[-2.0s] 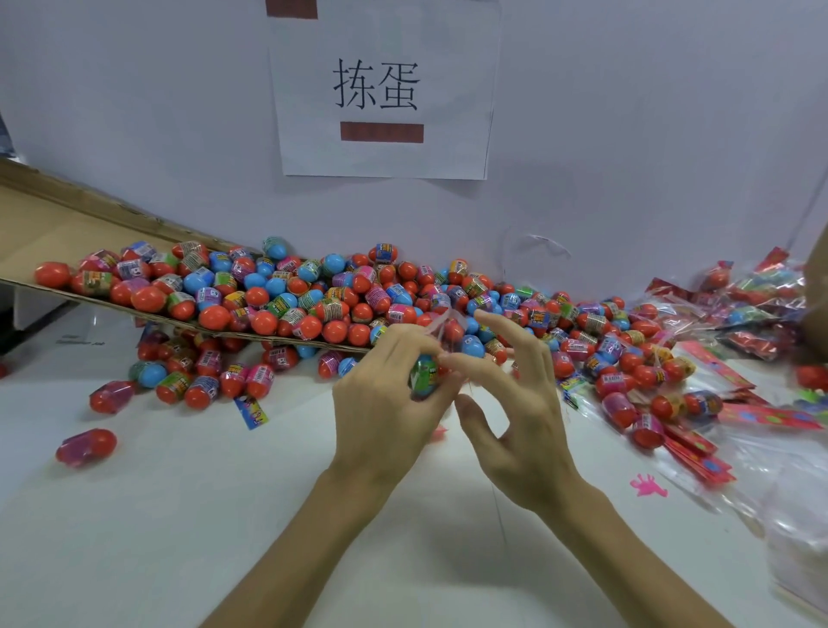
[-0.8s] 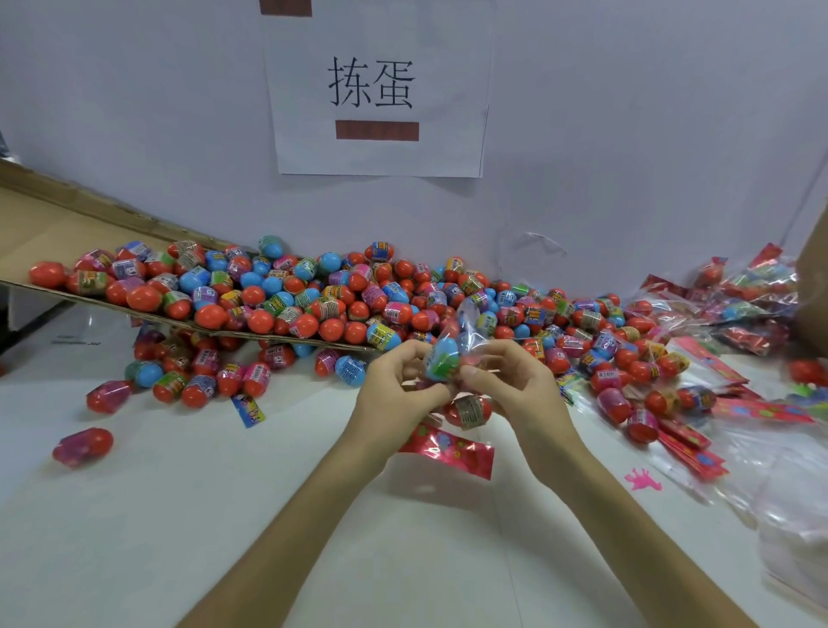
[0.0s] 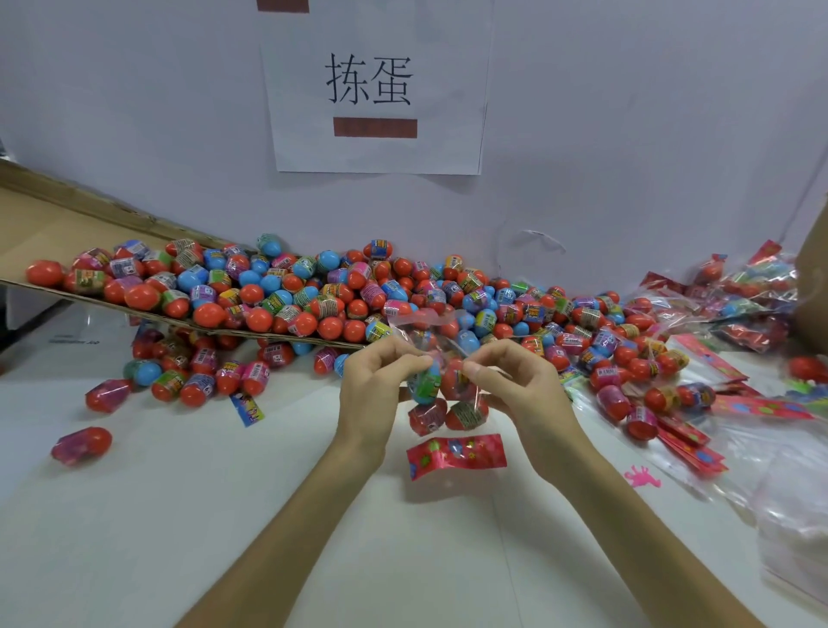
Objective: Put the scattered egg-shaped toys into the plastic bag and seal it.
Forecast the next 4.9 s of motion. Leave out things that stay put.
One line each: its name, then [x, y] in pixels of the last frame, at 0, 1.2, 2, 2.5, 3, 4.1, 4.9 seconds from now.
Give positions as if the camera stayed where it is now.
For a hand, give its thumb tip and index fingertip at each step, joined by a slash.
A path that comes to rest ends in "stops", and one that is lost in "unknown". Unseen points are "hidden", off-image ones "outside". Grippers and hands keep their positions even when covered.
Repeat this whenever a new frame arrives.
clear bag of toy eggs with red header: [446, 395] [472, 393] [429, 380] [449, 394] [447, 408] [458, 448] [461, 455]
left hand: [427, 359]/[426, 371] [476, 396]/[465, 361] [411, 340]/[413, 345] [434, 365]/[432, 361] [416, 338]/[441, 342] [458, 370]/[475, 356] [462, 375]/[489, 361]
right hand: [462, 367]/[468, 368] [481, 367]/[492, 370] [446, 377]/[443, 375] [445, 396]/[442, 376] [465, 367]/[460, 378] [466, 361]/[469, 349] [485, 359]/[484, 362]

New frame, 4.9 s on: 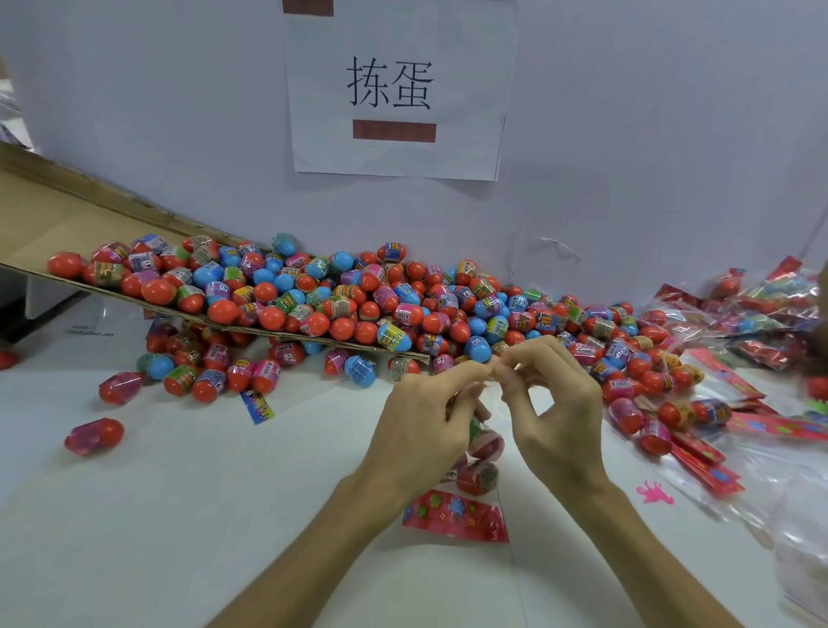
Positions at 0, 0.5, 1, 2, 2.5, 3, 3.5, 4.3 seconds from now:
clear bag of toy eggs with red header: [471, 462] [449, 444] [421, 431] [462, 416] [477, 406] [482, 404] [473, 400] [498, 417]
left hand: [475, 381]/[502, 368] [448, 361]/[462, 359] [405, 354]/[422, 356] [431, 341]/[441, 343] [471, 370]/[476, 355] [480, 366]/[488, 350] [464, 362]/[475, 344] [466, 386]/[458, 400]
right hand: [499, 367]/[498, 369] [542, 347]/[537, 348] [580, 356]/[564, 350] [488, 372]/[487, 379] [501, 357]/[488, 361] [498, 371]/[496, 367] [487, 372]/[476, 349] [520, 395]/[532, 378]

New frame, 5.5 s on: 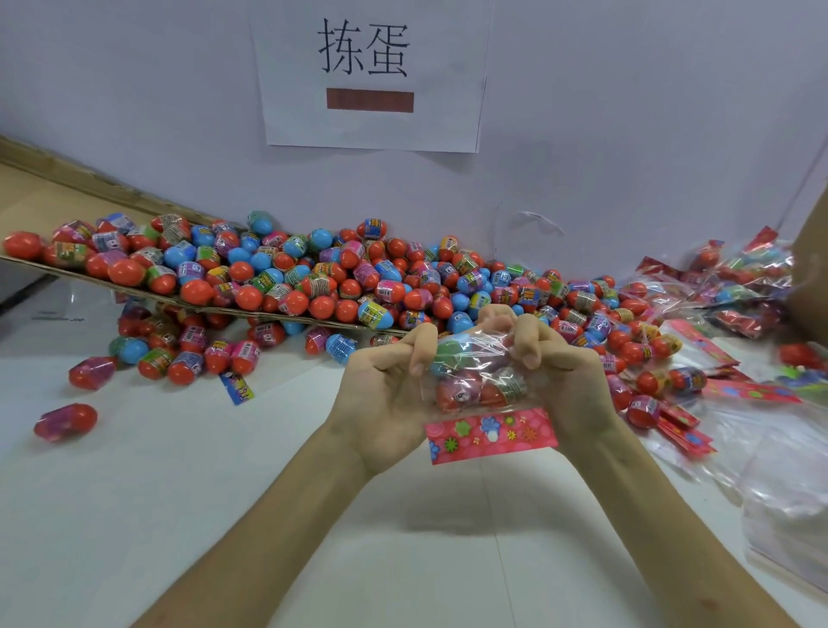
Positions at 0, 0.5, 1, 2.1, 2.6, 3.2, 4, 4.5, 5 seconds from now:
clear bag of toy eggs with red header: [481, 388] [490, 391] [480, 378] [423, 333] [463, 362] [467, 374] [451, 383] [444, 387] [456, 413]
left hand: [433, 360]/[423, 375] [465, 393]/[427, 370] [455, 382]/[419, 357] [404, 340]/[378, 318] [430, 389]/[443, 299] [437, 336]/[437, 337] [428, 335]/[431, 337] [426, 332]/[425, 334] [448, 347]/[445, 348]
right hand: [519, 367]/[529, 364] [530, 366]/[540, 363] [475, 361]/[499, 348] [489, 328]/[468, 317] [487, 335]/[476, 338] [488, 332]/[483, 322] [475, 335]/[471, 333] [476, 334]/[471, 336] [461, 369]/[466, 377]

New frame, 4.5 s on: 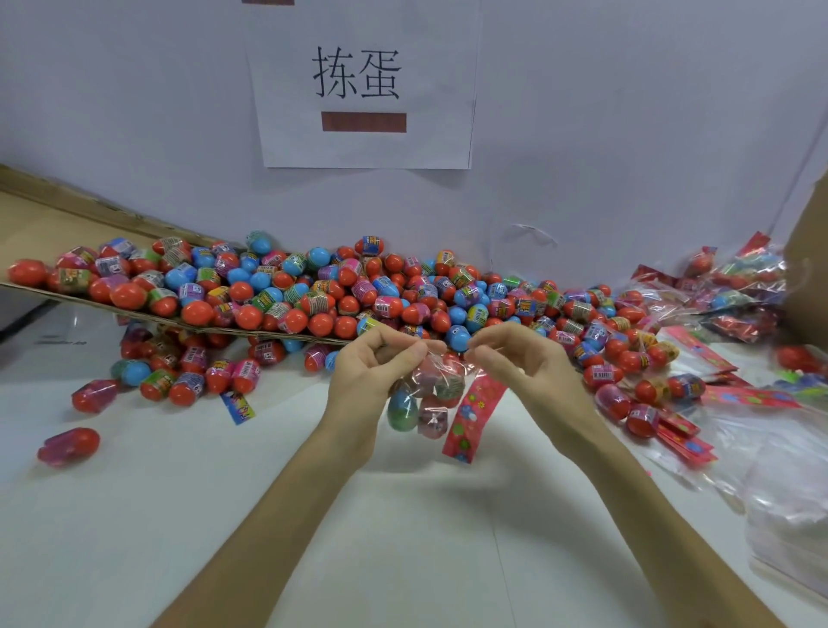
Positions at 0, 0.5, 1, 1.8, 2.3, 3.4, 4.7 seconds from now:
clear bag of toy eggs with red header: [442, 401] [461, 427] [472, 345] [473, 355] [470, 354] [765, 259] [765, 259]
clear bag with blue-green header: hidden hidden hidden hidden hidden [580, 394] [566, 385]
left hand: [423, 347]/[422, 350] [444, 362]/[442, 363] [436, 347]/[435, 352] [448, 365]/[453, 356] [435, 356]/[451, 344] [421, 359]/[440, 366] [428, 373]/[448, 382]
right hand: [472, 349]/[467, 350] [458, 384]/[463, 391] [504, 336]/[494, 334] [458, 353]/[483, 342] [489, 343]/[490, 345] [640, 326]/[647, 305] [570, 385]/[562, 390]

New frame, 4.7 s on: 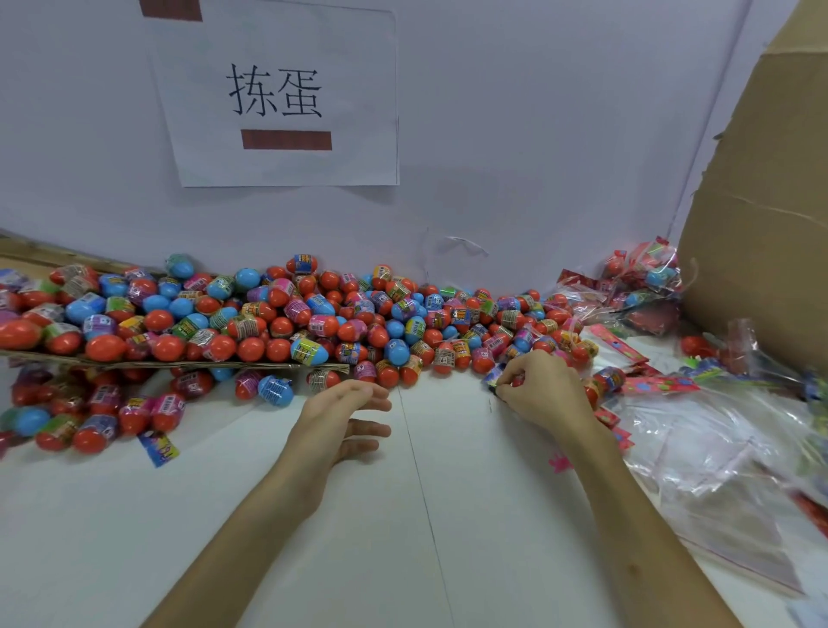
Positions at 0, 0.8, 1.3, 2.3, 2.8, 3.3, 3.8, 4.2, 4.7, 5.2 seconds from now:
clear bag with blue-green header: [502, 388] [373, 381] [369, 371] [377, 473] [378, 497] [375, 492] [366, 422] [371, 425] [356, 427] [352, 420]
red toy egg with pink wrapper: hidden hidden hidden [460, 408] [461, 408] [460, 404] [441, 367] [418, 379] [431, 379] [427, 386]
left hand: [366, 390]/[386, 397] [355, 382]/[370, 369] [332, 368]/[338, 355] [416, 447]/[428, 438] [427, 460]/[430, 443] [405, 436]/[410, 441] [373, 377]/[387, 383] [374, 384]/[396, 366] [371, 374]/[390, 358] [361, 377]/[376, 359]
right hand: [506, 388]/[499, 394] [427, 353]/[438, 332] [434, 358]/[440, 366] [423, 427]/[438, 435] [423, 424]/[436, 433] [417, 413]/[429, 427] [438, 371]/[418, 360] [398, 385]/[381, 373] [408, 382]/[389, 362] [406, 392]/[395, 391]

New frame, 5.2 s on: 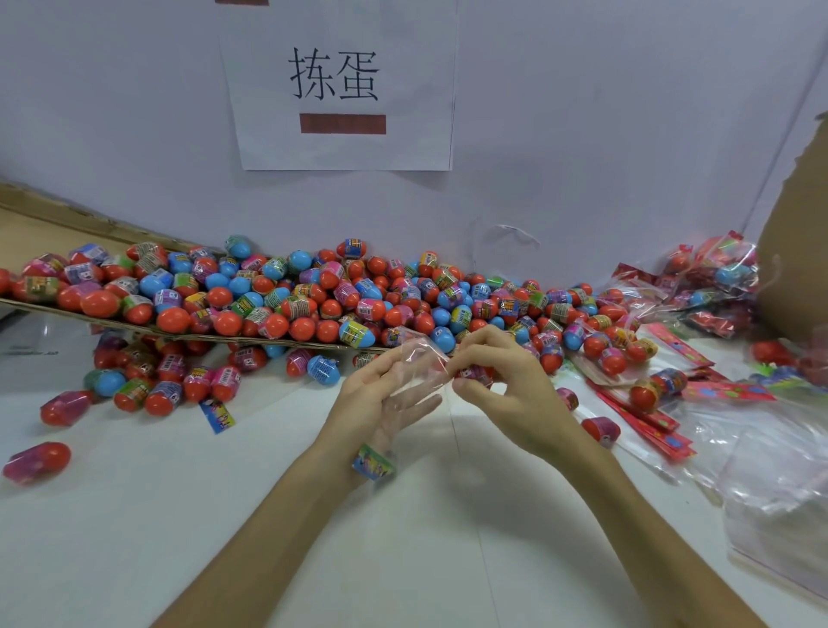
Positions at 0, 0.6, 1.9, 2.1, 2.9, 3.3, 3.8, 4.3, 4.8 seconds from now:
clear bag with blue-green header: [399, 404] [401, 408] [401, 402] [408, 403] [395, 402] [401, 404] [408, 410] stops
red toy egg with pink wrapper: [475, 375] [457, 367] [437, 383] [447, 393] [423, 408] [429, 412] [437, 422] [429, 429] [433, 428]
red toy egg with pink wrapper: [565, 399] hidden [540, 398] [542, 339] [398, 386] [404, 390] [415, 393] [403, 411] [405, 422]
red toy egg with magenta wrapper: [600, 430] [600, 430] [600, 430] [600, 430] [588, 439] [569, 390] [501, 352] [505, 359] [444, 369]
red toy egg with blue wrapper: [551, 356] [551, 356] [551, 356] [551, 356] [551, 356] [545, 359] [464, 342] [443, 391] [444, 397]
left hand: [408, 362]/[423, 346] [412, 370]/[435, 348] [409, 354]/[425, 335] [421, 359]/[436, 340] [396, 366]/[411, 339] [403, 367]/[412, 342] [406, 366]/[434, 344] [402, 363]/[426, 337] [409, 359]/[438, 333]
right hand: [453, 380]/[443, 379] [457, 360]/[451, 350] [528, 397]/[527, 388] [487, 341]/[505, 316] [567, 435]/[569, 418] [540, 366]/[531, 343] [465, 343]/[471, 331] [499, 336]/[463, 318] [446, 357]/[453, 354]

